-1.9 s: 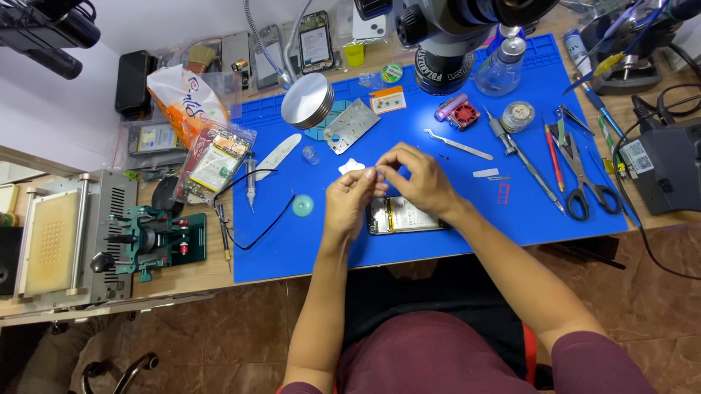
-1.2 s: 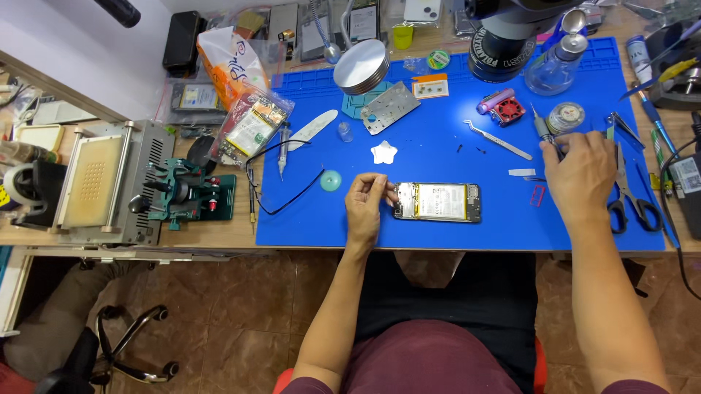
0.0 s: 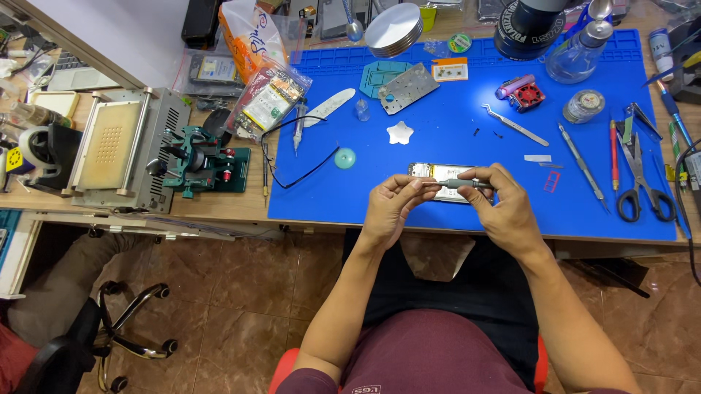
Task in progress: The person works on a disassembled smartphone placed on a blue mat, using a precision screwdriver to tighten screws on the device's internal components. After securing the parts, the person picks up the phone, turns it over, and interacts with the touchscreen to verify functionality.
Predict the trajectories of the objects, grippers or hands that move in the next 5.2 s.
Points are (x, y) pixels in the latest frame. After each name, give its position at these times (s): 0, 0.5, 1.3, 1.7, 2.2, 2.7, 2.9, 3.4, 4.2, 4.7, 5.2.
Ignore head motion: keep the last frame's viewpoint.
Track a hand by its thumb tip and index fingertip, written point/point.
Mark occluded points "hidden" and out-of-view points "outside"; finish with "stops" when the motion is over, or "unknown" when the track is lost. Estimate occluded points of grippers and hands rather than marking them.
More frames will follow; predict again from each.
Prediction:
grey precision screwdriver: (458, 183) (451, 161) (419, 149) (416, 150) (413, 149) (412, 150) hidden hidden hidden (419, 139) (420, 143)
left hand: (420, 181)/(422, 182) (425, 171)/(427, 166) (394, 174)/(413, 162) (394, 175)/(413, 162) (389, 174)/(406, 156) (390, 172)/(404, 156) (391, 171)/(405, 157) (391, 170)/(402, 152) (403, 172)/(403, 153) (401, 173)/(405, 153) (396, 131)/(399, 126)
right hand: (457, 189)/(458, 177) (454, 167)/(456, 155) (420, 156)/(429, 149) (418, 155)/(419, 143) (415, 143)/(419, 138) (408, 153)/(407, 129) (414, 152)/(401, 138) (416, 138)/(404, 130) (405, 144)/(402, 121) (408, 156)/(421, 138) (415, 158)/(420, 144)

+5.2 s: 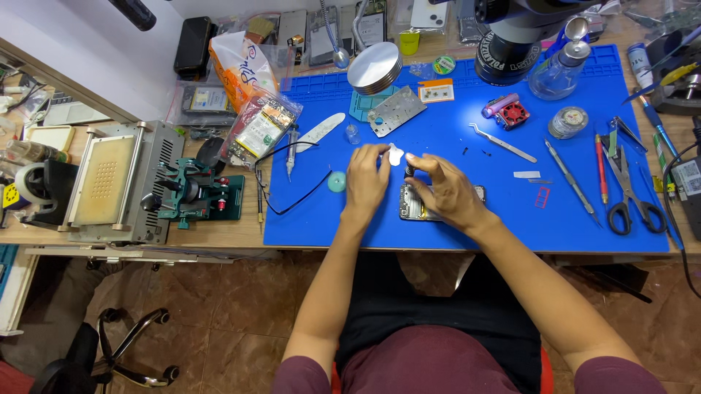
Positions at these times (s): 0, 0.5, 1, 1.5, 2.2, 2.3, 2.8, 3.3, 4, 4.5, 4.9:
grey precision screwdriver: (410, 170) (475, 151) (475, 164) (451, 170) (451, 169) (452, 170) (450, 175) (445, 170) (427, 178) (420, 187) (419, 188)
left hand: (387, 154)/(390, 148) (394, 139)/(393, 138) (409, 176)/(406, 167) (412, 185)/(412, 175) (409, 186)/(406, 176) (409, 185)/(407, 177) (407, 186)/(410, 178) (419, 190)/(412, 172) (394, 200)/(412, 203) (402, 201)/(412, 206) (407, 199)/(410, 205)
right hand: (406, 181)/(411, 168) (468, 161)/(487, 133) (465, 175)/(510, 143) (441, 181)/(481, 151) (443, 178)/(484, 146) (444, 179)/(486, 149) (439, 185)/(482, 157) (439, 180)/(471, 150) (427, 192)/(427, 159) (425, 189)/(416, 174) (423, 191)/(414, 178)

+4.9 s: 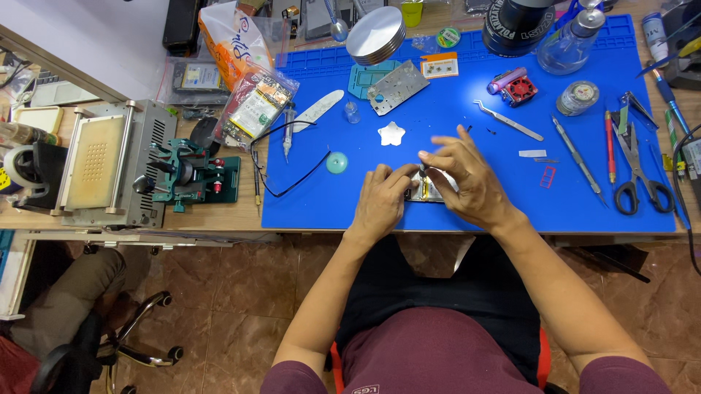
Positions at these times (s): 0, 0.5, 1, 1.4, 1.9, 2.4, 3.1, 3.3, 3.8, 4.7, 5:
grey precision screwdriver: (423, 169) (425, 165) (427, 161) (426, 163) (427, 163) (428, 159) (524, 136) (524, 133) (478, 147) (455, 159) (432, 180)
left hand: (409, 181)/(412, 187) (406, 180)/(413, 188) (404, 183)/(412, 188) (405, 183)/(415, 187) (405, 182)/(415, 188) (402, 183)/(413, 186) (411, 133)/(410, 132) (412, 131)/(408, 131) (414, 167)/(413, 155) (430, 189)/(423, 167) (383, 167)/(385, 153)
right hand: (427, 172)/(417, 158) (426, 172)/(426, 160) (422, 173)/(428, 158) (421, 172)/(430, 158) (422, 174)/(431, 160) (427, 172)/(430, 148) (515, 148)/(535, 122) (515, 145)/(536, 119) (464, 160)/(514, 125) (445, 172)/(480, 130) (430, 192)/(432, 156)

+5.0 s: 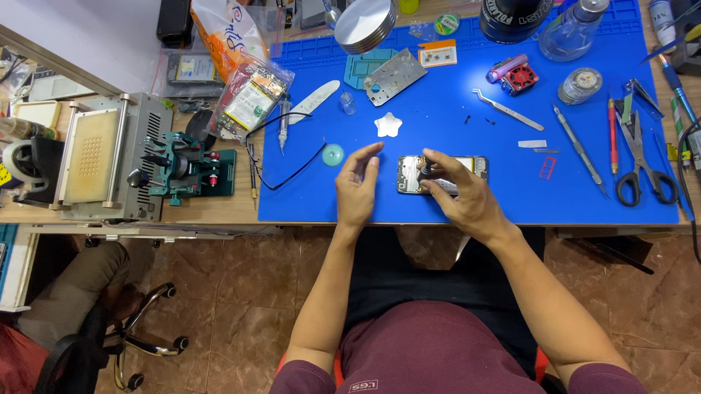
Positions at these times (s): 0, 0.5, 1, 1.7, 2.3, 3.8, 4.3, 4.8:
grey precision screwdriver: (426, 171) (422, 175) (421, 178) (422, 178) (420, 175) (425, 158) (413, 162) (409, 170)
left hand: (377, 159)/(379, 143) (379, 163)/(384, 150) (382, 165)/(389, 152) (387, 166)/(393, 153) (409, 119)/(408, 114) (399, 181)/(392, 168) (403, 184)/(396, 167) (371, 167)/(374, 157)
right hand: (424, 183)/(426, 146) (424, 183)/(418, 162) (423, 189)/(414, 167) (417, 188)/(424, 175) (417, 188)/(420, 174) (422, 169)/(449, 130) (413, 175)/(424, 138) (409, 182)/(407, 152)

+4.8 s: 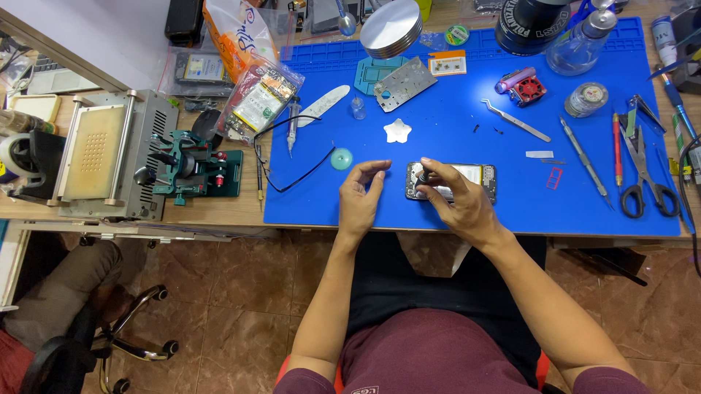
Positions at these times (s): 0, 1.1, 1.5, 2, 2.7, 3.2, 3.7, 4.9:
grey precision screwdriver: (423, 175) (418, 185) (418, 188) (460, 168) (455, 145) (442, 158) (411, 176) (413, 182)
left hand: (383, 172)/(386, 162) (385, 167)/(390, 159) (423, 123)/(422, 119) (427, 118)/(424, 116) (404, 166)/(402, 157) (406, 173)/(402, 162) (400, 200)/(403, 180) (413, 131)/(416, 124)
right hand: (422, 188)/(423, 157) (417, 196)/(413, 176) (417, 197)/(414, 181) (455, 178)/(464, 157) (456, 153)/(490, 118) (437, 168)/(469, 137) (411, 187)/(408, 159) (410, 191)/(403, 169)

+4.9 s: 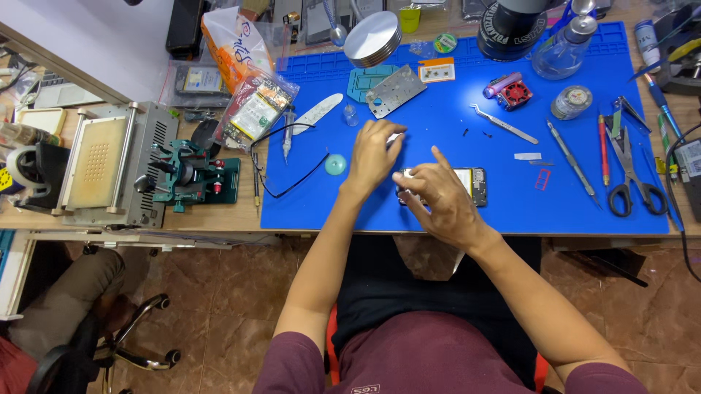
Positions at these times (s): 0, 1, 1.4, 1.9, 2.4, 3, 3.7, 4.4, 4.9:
grey precision screwdriver: (402, 186) (426, 166) (420, 165) (424, 160) (399, 165) (402, 165) (408, 167) (413, 158) (427, 148)
left hand: (404, 137)/(406, 130) (390, 164)/(384, 156) (393, 181)/(388, 172) (394, 179)/(385, 172) (393, 188)/(395, 168) (375, 165)/(381, 151) (432, 105)/(434, 102) (399, 138)/(395, 128) (393, 167)/(391, 156)
right hand: (400, 195)/(391, 174) (421, 178)/(441, 145) (417, 176)/(443, 141) (421, 172)/(448, 139) (402, 175)/(394, 150) (404, 174)/(393, 155) (401, 175)/(405, 157) (408, 171)/(412, 140) (420, 160)/(455, 122)

